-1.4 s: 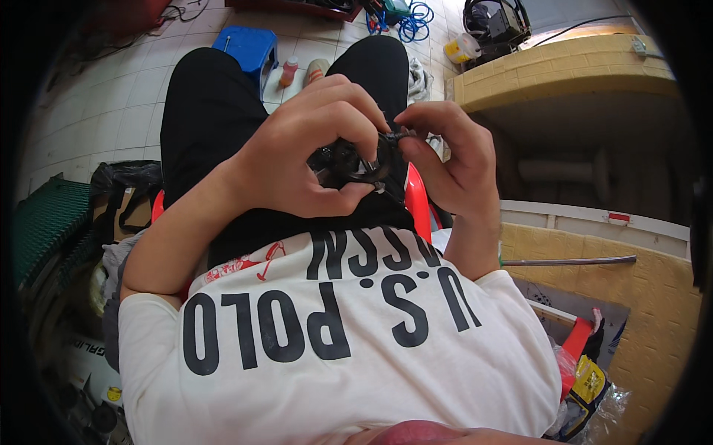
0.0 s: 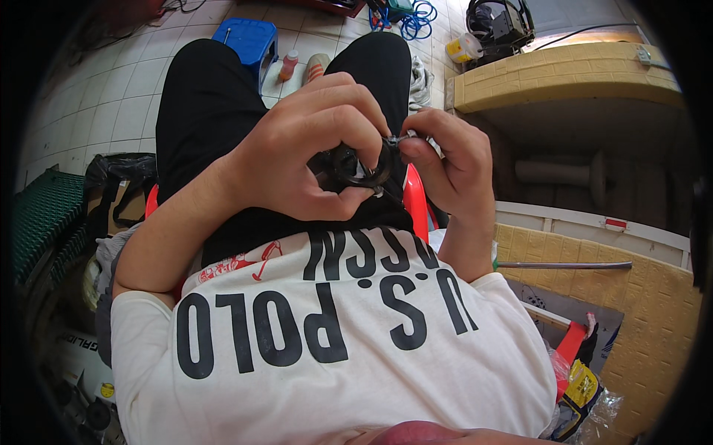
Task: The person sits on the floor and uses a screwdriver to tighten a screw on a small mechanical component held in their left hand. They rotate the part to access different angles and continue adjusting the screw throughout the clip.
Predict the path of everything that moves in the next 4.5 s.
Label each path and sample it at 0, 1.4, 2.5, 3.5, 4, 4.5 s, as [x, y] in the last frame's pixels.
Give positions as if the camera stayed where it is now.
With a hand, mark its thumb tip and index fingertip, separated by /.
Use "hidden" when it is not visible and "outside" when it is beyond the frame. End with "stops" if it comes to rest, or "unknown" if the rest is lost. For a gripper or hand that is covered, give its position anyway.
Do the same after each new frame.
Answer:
small metal mechanical component: [356, 167] [358, 166] [361, 137] [206, 19] [207, 22] [214, 23]
long thin screwdriver: [226, 36] [226, 36] [226, 36] hidden hidden [258, 27]
left hand: [356, 183]/[367, 158] [353, 183]/[369, 159] [353, 158]/[356, 115] [176, 28]/[195, 14] [178, 30]/[197, 19] [182, 28]/[201, 18]
right hand: [390, 148]/[404, 132] [397, 135]/[408, 148] [403, 113]/[399, 98] [248, 22]/[248, 15] [228, 54]/[217, 46] [252, 41]/[251, 40]

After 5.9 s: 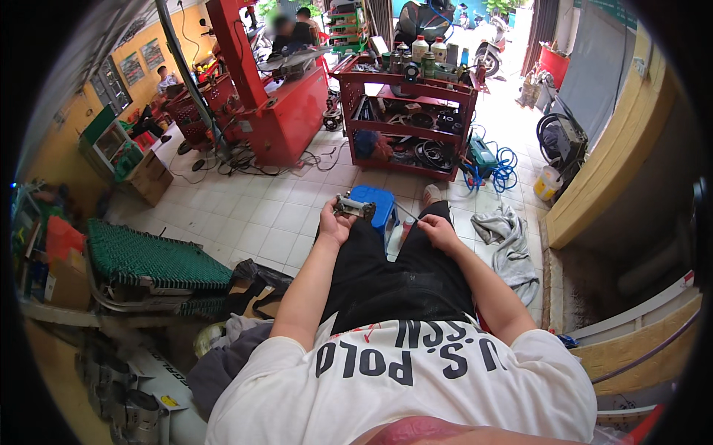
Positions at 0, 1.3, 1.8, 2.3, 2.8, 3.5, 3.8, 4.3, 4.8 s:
long thin screwdriver: [409, 214] [393, 225] stops
left hand: [334, 198]/[343, 196] [339, 192]/[351, 193] [340, 191]/[353, 190] [336, 195]/[356, 194] [353, 199]/[357, 196] [352, 200]/[353, 198] [353, 200]/[354, 196] [362, 202]/[362, 194] [369, 209]/[362, 196]
right hand: [421, 223]/[419, 226] [411, 237]/[407, 231] [412, 235]/[408, 231] [411, 235]/[404, 236] [408, 236]/[401, 242] [405, 240]/[408, 245] [406, 239]/[406, 249] [410, 237]/[408, 248] [410, 231]/[405, 236]

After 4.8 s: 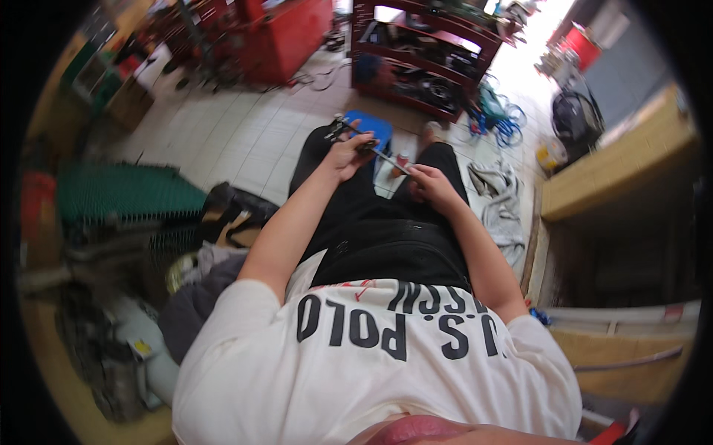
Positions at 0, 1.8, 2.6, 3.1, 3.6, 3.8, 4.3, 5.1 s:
long thin screwdriver: [392, 162] [403, 148] [407, 150] [406, 151] [398, 154] stops
left hand: [372, 136]/[365, 120] [368, 126]/[356, 120] [368, 126]/[357, 120] [366, 127]/[356, 121] [362, 126]/[353, 119] stops
right hand: [415, 169]/[407, 174] [438, 158]/[434, 160] [442, 155]/[434, 162] [436, 162]/[432, 161] [432, 157]/[424, 169] stops

